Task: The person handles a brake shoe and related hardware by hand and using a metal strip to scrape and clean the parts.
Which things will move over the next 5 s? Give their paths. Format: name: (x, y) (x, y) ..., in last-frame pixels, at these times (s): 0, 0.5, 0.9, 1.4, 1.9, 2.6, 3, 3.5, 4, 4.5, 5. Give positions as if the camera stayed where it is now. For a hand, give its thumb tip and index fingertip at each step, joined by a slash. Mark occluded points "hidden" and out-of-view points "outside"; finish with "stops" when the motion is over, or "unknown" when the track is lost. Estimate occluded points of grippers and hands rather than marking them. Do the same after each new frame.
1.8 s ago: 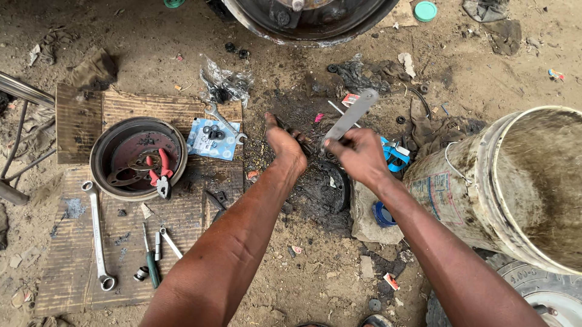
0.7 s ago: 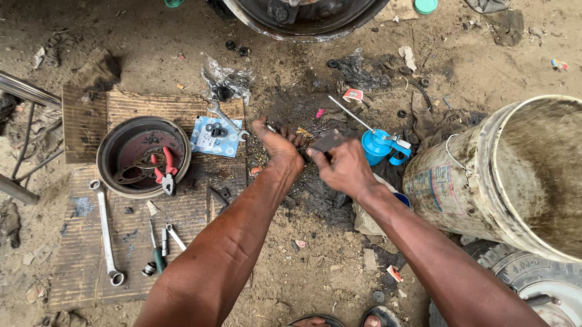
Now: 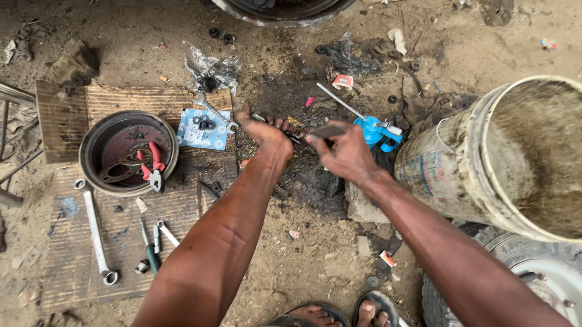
flat metal strip (saw blade): (324, 134) (313, 140) (319, 138) (318, 141) (322, 139) (320, 140) (326, 144) (326, 135) (320, 145) (316, 146) (338, 131)
greasy metal brake adjuster lever: (276, 127) (278, 134) (281, 134) (284, 135) (291, 140) (289, 134) stops
left hand: (239, 117)/(252, 109) (240, 121)/(254, 120) (250, 116)/(265, 115) (254, 114)/(271, 133) (257, 111)/(271, 132) (259, 111)/(272, 131) (260, 103)/(272, 105) (261, 112)/(276, 111) (269, 113)/(275, 107) (262, 116)/(272, 112) (256, 108)/(270, 116)
right hand: (311, 140)/(311, 138) (309, 143)/(304, 140) (308, 143)/(306, 141) (309, 145)/(309, 142) (311, 143)/(312, 141) (313, 145)/(312, 141) (318, 151)/(315, 149) (312, 141)/(313, 137) (317, 145)/(316, 143) (317, 147)/(314, 141) (315, 139)/(317, 134)

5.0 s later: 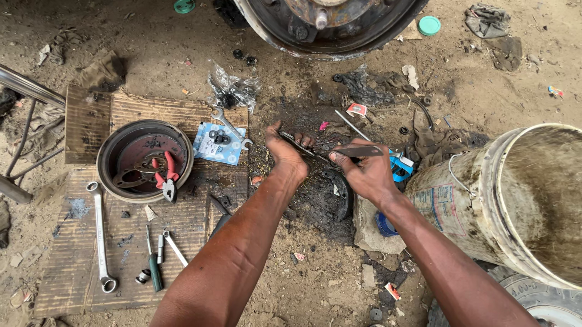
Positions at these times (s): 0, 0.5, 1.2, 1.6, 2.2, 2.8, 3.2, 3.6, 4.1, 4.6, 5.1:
flat metal strip (saw blade): (355, 152) (369, 131) (344, 142) (353, 132) (347, 138) (349, 137) (338, 148) (337, 149) (339, 148) (334, 148) (342, 142)
greasy metal brake adjuster lever: (302, 148) (303, 159) (315, 164) (311, 162) (315, 164) (312, 161) (312, 153) stops
left hand: (275, 124)/(287, 132) (279, 131)/(302, 140) (307, 126)/(324, 139) (302, 132)/(313, 133) (321, 125)/(317, 123) (310, 125)/(311, 129) (301, 120)/(306, 129) (295, 117)/(307, 128) (293, 115)/(315, 129) (294, 115)/(317, 131) (297, 118)/(316, 128)
right hand: (332, 158)/(334, 153) (341, 142)/(342, 137) (331, 156)/(330, 151) (332, 153)/(327, 152) (328, 158)/(327, 151) (329, 158)/(328, 154) (327, 164)/(324, 160) (328, 162)/(323, 158) (324, 171)/(321, 168) (326, 161)/(323, 158) (330, 161)/(326, 155)

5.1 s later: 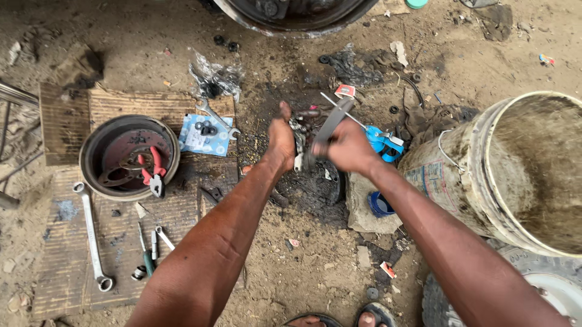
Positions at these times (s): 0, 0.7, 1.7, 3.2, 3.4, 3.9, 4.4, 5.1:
flat metal strip (saw blade): (330, 126) (339, 118) (331, 119) (345, 120) (339, 138) (323, 157) (326, 144) (323, 145)
greasy metal brake adjuster lever: (298, 143) (297, 145) (288, 144) (291, 154) (285, 158) hidden hidden hidden
curved dark brake shoe: (278, 197) (278, 197) (278, 197) (278, 197) (278, 197) (278, 197) (264, 173) (285, 163)
left hand: (283, 104)/(304, 114) (282, 117)/(288, 120) (260, 120)/(290, 117) (268, 127)/(278, 129) (271, 131)/(278, 135) (266, 168)/(250, 169) (270, 168)/(265, 174) (288, 160)/(281, 170)
right hand: (319, 146)/(315, 141) (321, 132)/(318, 130) (312, 140)/(313, 138) (327, 136)/(331, 137) (335, 147)/(338, 151) (331, 170)/(318, 158) (319, 149)/(324, 163) (317, 148)/(321, 160)

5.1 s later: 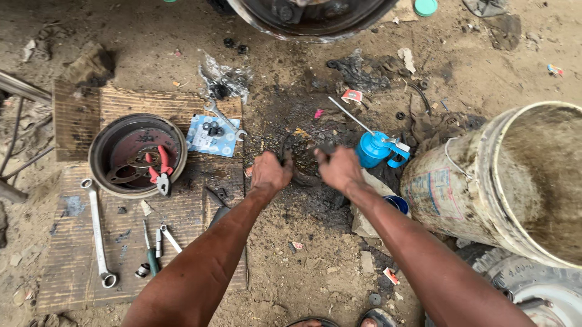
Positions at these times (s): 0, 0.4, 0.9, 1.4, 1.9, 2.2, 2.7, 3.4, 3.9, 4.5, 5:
flat metal strip (saw blade): (325, 149) (326, 145) (323, 161) (336, 141) (331, 133) (319, 146) (344, 130) (329, 131) (322, 137) (307, 146) (317, 137)
greasy metal brake adjuster lever: hidden hidden hidden hidden hidden (263, 195) (275, 188) (292, 178) stops
left hand: (290, 163)/(283, 173) (280, 157)/(271, 163) (288, 163)/(277, 171) (281, 162)/(271, 158) (282, 161)/(274, 167) (286, 164)/(278, 165) (288, 172)/(280, 167) (282, 128)/(289, 146) (284, 125)/(289, 137) (294, 128)/(313, 143) (290, 122)/(292, 132)
right hand: (319, 152)/(323, 163) (320, 153)/(315, 155) (331, 166)/(314, 165) (332, 154)/(327, 156) (327, 140)/(328, 156) (313, 151)/(309, 155) (334, 137)/(335, 143) (318, 143)/(316, 142) (314, 150)/(317, 150) (321, 156)/(321, 162) (312, 151)/(315, 150)

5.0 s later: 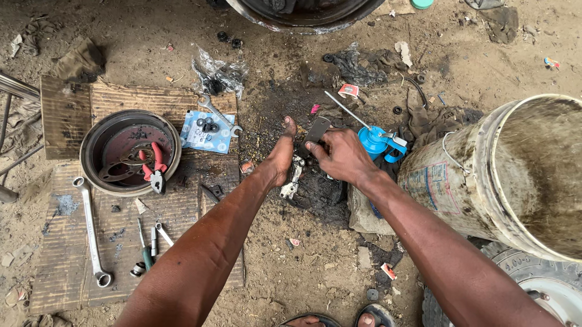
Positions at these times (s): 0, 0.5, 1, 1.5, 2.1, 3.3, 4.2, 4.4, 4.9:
flat metal strip (saw blade): (316, 134) (319, 139) (313, 146) (327, 133) (324, 135) (327, 130) (333, 126) (347, 119) (339, 122)
greasy metal brake adjuster lever: (294, 176) (293, 170) (297, 169) (294, 171) (298, 171) (296, 164) (301, 163) (300, 167) (304, 167)
left hand: (289, 118)/(291, 129) (275, 117)/(301, 148) (277, 125)/(305, 144) (289, 119)/(313, 146) (282, 117)/(307, 149) (284, 114)/(310, 146) (296, 112)/(314, 140) (290, 115)/(324, 144) (290, 113)/(322, 143)
right hand: (311, 147)/(314, 146) (315, 147)/(314, 141) (318, 152)/(314, 143) (318, 145)/(319, 142) (315, 143)/(313, 140) (327, 140)/(320, 134) (326, 137)/(323, 134) (330, 133)/(325, 129) (323, 137)/(318, 134)

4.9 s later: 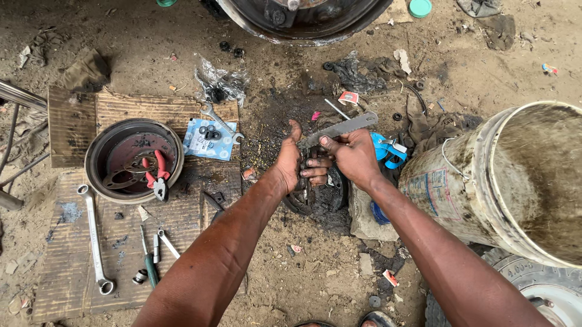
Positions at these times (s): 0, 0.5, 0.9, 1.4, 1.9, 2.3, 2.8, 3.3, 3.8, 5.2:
flat metal strip (saw blade): (338, 129) (337, 129) (342, 129) (354, 158) (343, 173) (343, 186) stops
greasy metal brake adjuster lever: (304, 173) (303, 170) (306, 167) (308, 174) (320, 170) (321, 173) (328, 154) (319, 150) (320, 160) (325, 172)
small dark blue cup: (380, 213) (380, 213) (380, 213) (380, 213) (380, 213) (378, 200) (334, 148) (316, 149) (315, 147) (310, 155)
left hand: (291, 119)/(322, 149) (279, 115)/(322, 141) (279, 115)/(323, 141) (309, 155)/(308, 158) (319, 139)/(322, 153) (327, 151)/(319, 146) (340, 139)/(337, 129) (305, 114)/(315, 127) (315, 133)/(326, 150) (314, 140)/(325, 155)
right hand: (323, 143)/(317, 139) (320, 137)/(316, 144) (324, 138)/(318, 141) (351, 169)/(361, 169) (363, 189)/(364, 177) (386, 205)/(377, 191) (363, 156)/(366, 140) (351, 153)/(358, 147) (344, 153)/(345, 138) (349, 152)/(357, 151)

